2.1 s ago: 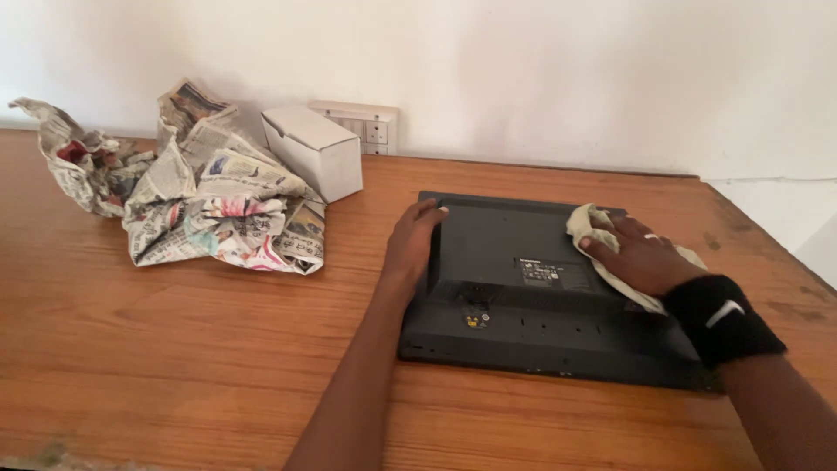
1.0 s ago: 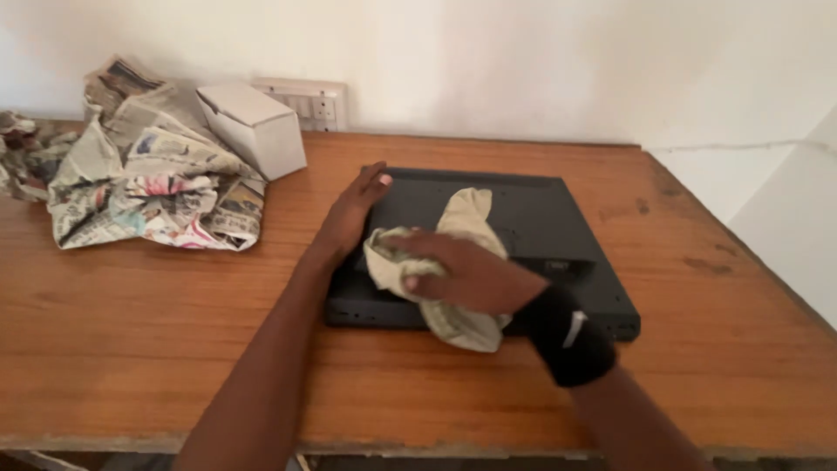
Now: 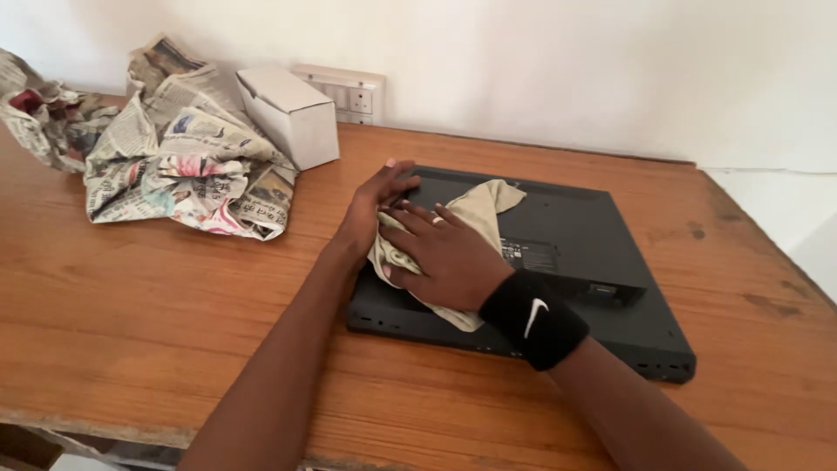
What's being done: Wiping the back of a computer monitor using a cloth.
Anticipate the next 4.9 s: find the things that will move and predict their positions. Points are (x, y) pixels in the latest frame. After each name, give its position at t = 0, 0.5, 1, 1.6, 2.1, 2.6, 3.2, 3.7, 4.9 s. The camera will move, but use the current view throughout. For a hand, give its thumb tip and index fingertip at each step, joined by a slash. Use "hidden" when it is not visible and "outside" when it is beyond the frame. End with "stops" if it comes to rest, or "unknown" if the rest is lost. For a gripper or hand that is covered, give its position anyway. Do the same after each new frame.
pale green cloth: (451, 242) (521, 209) (454, 262) (550, 220) (463, 263) (546, 216) (419, 197) (404, 242) (463, 186)
left hand: (387, 161)/(408, 162) (405, 171)/(424, 177) (416, 187)/(419, 183) (428, 192)/(421, 177) (423, 200)/(424, 178) (419, 193)/(381, 165) (391, 166)/(380, 156) (394, 166)/(396, 159) (403, 186)/(388, 169)
right hand: (386, 274)/(383, 229) (510, 185)/(528, 166) (432, 260)/(423, 213) (537, 202)/(546, 185) (440, 245)/(437, 204) (536, 208)/(537, 193) (391, 202)/(395, 170) (375, 234)/(391, 183) (450, 162)/(470, 165)

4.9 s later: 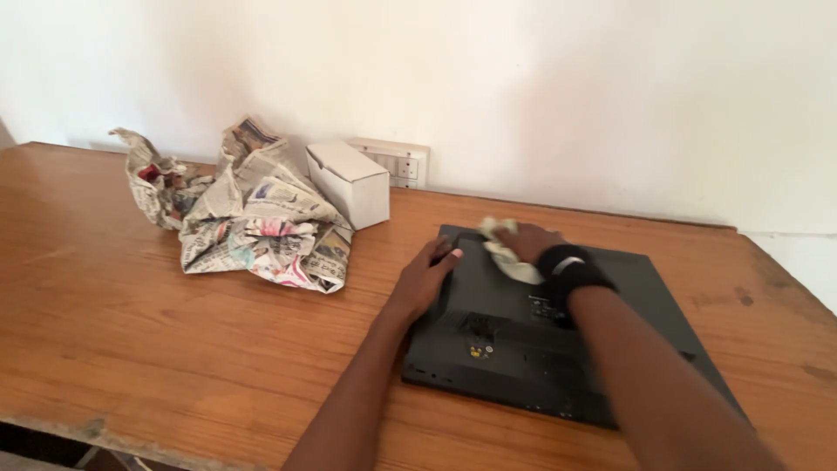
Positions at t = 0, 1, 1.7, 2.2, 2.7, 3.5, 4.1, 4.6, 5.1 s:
pale green cloth: (506, 251) (641, 262) (702, 362) (677, 351) (615, 279) (488, 256) (662, 277) (647, 256) (618, 257)
left hand: (455, 254)/(440, 239) (472, 268)/(463, 239) (467, 269)/(460, 242) (467, 272)/(462, 245) (473, 270)/(461, 233) (469, 272)/(448, 235) (473, 272)/(460, 242) (480, 273)/(462, 241) (479, 273)/(453, 229)
right hand: (494, 231)/(512, 232) (628, 292)/(632, 281) (689, 332)/(685, 359) (666, 302)/(668, 310) (597, 248)/(620, 258) (478, 239)/(477, 228) (641, 246)/(655, 250) (654, 224)/(665, 223) (622, 251)/(601, 247)

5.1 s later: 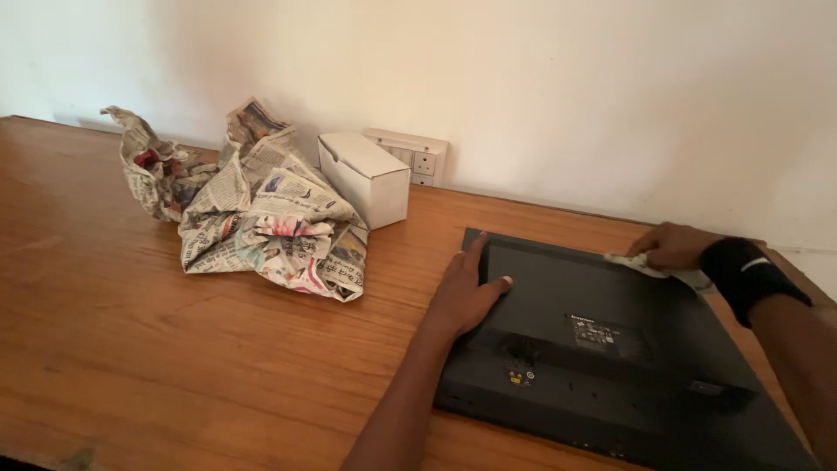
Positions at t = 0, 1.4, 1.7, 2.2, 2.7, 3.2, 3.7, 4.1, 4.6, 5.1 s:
pale green cloth: (647, 266) (568, 235) (457, 221) (462, 233) (468, 247) (475, 264) (467, 328) (466, 244) (540, 294) (543, 400)
left hand: (508, 281)/(478, 232) (468, 232)/(451, 220) (461, 225)/(449, 211) (455, 223)/(438, 209) (471, 232)/(465, 223) (432, 222)/(428, 227) (418, 223)/(438, 235) (428, 221)/(433, 230) (471, 232)/(473, 247) (519, 268)/(495, 235)
right hand: (653, 259)/(629, 254) (583, 234)/(582, 222) (464, 226)/(466, 216) (458, 239)/(464, 239) (448, 276)/(439, 259) (486, 268)/(499, 267) (492, 341)/(497, 340) (477, 248)/(480, 242) (471, 300)/(476, 302) (581, 443)/(549, 384)

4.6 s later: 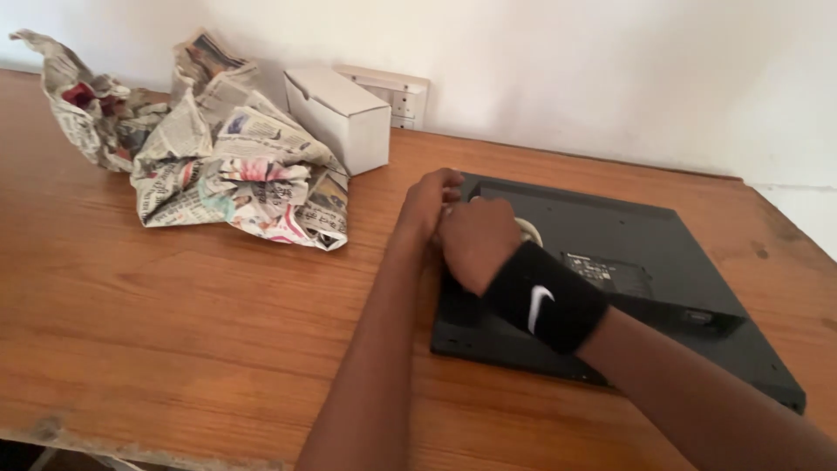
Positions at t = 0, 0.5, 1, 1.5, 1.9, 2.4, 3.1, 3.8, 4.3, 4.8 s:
pale green cloth: (523, 232) (530, 325) (711, 350) (454, 298) (591, 304) (618, 315) (493, 294) (627, 268) (663, 260) (636, 279)
left hand: (454, 172)/(456, 188) (502, 208)/(477, 176) (501, 212)/(477, 180) (473, 199)/(473, 181) (472, 197)/(464, 181) (492, 212)/(466, 181) (472, 199)/(472, 188) (516, 198)/(515, 177) (606, 252)/(603, 259) (604, 258)/(606, 233)
right hand: (455, 240)/(461, 241) (564, 360)/(536, 310) (733, 388)/(727, 339) (488, 315)/(454, 292) (651, 333)/(591, 297) (643, 361)/(607, 308) (493, 359)/(471, 316) (634, 236)/(628, 258) (735, 190)/(679, 199) (712, 210)/(715, 205)

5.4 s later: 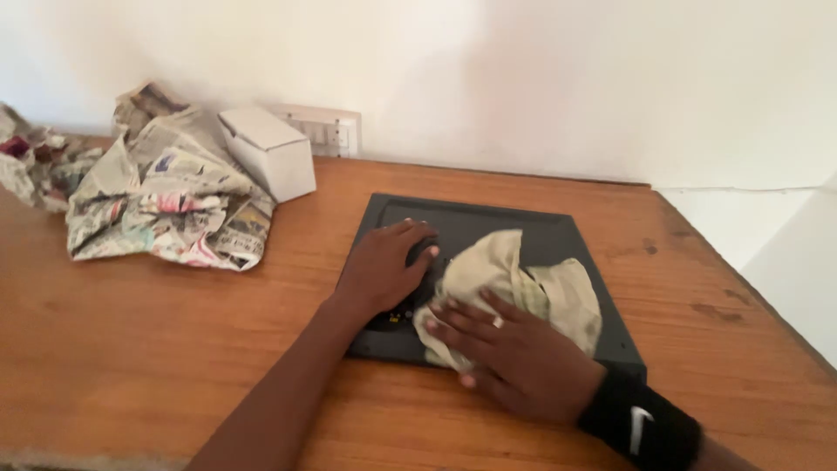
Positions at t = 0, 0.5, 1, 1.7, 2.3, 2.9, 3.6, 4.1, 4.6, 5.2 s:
pale green cloth: (510, 290) (587, 325) (466, 292) (424, 308) (551, 333) (621, 359) (564, 229) (571, 240) (644, 376) (638, 349)
left hand: (434, 251)/(430, 239) (429, 257)/(418, 232) (403, 237)/(397, 221) (395, 226)/(403, 226) (367, 237)/(355, 216) (417, 249)/(398, 221) stops
right hand: (461, 371)/(435, 315) (521, 386)/(500, 323) (406, 369)/(376, 321) (366, 399)/(333, 368) (505, 405)/(483, 344) (552, 368)/(577, 300) (562, 212)/(564, 212) (567, 228)/(567, 223) (600, 373)/(587, 326) (621, 294)/(618, 288)

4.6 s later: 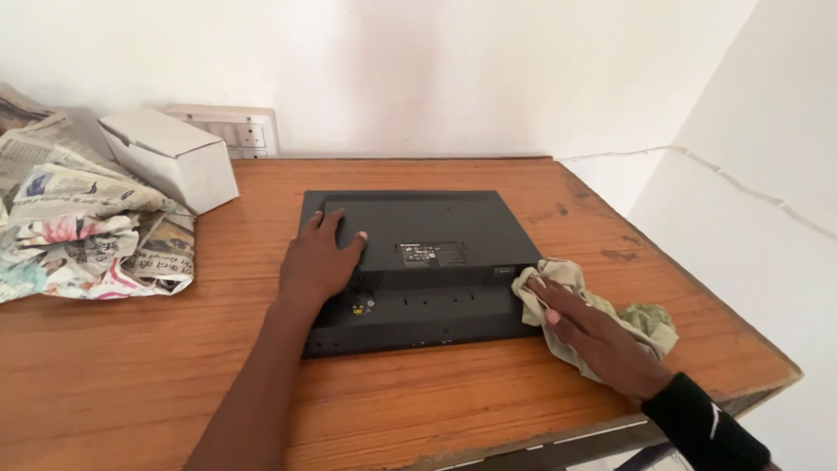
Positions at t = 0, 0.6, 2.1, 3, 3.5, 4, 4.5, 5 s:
pale green cloth: (582, 314) (571, 294) (457, 188) (487, 221) (469, 210) (514, 287) (516, 285) (399, 294)
left hand: (362, 237)/(337, 210) (363, 237)/(336, 211) (355, 235)/(338, 215) (357, 235)/(340, 216) (356, 234)/(338, 214) (360, 236)/(341, 211) (356, 233)/(341, 215) (352, 223)/(346, 216)
right hand: (548, 318)/(530, 282) (555, 249)/(548, 246) (415, 190)/(406, 184) (441, 241)/(437, 215) (418, 220)/(420, 195) (519, 359)/(489, 311) (483, 341)/(477, 306) (315, 358)/(312, 314)

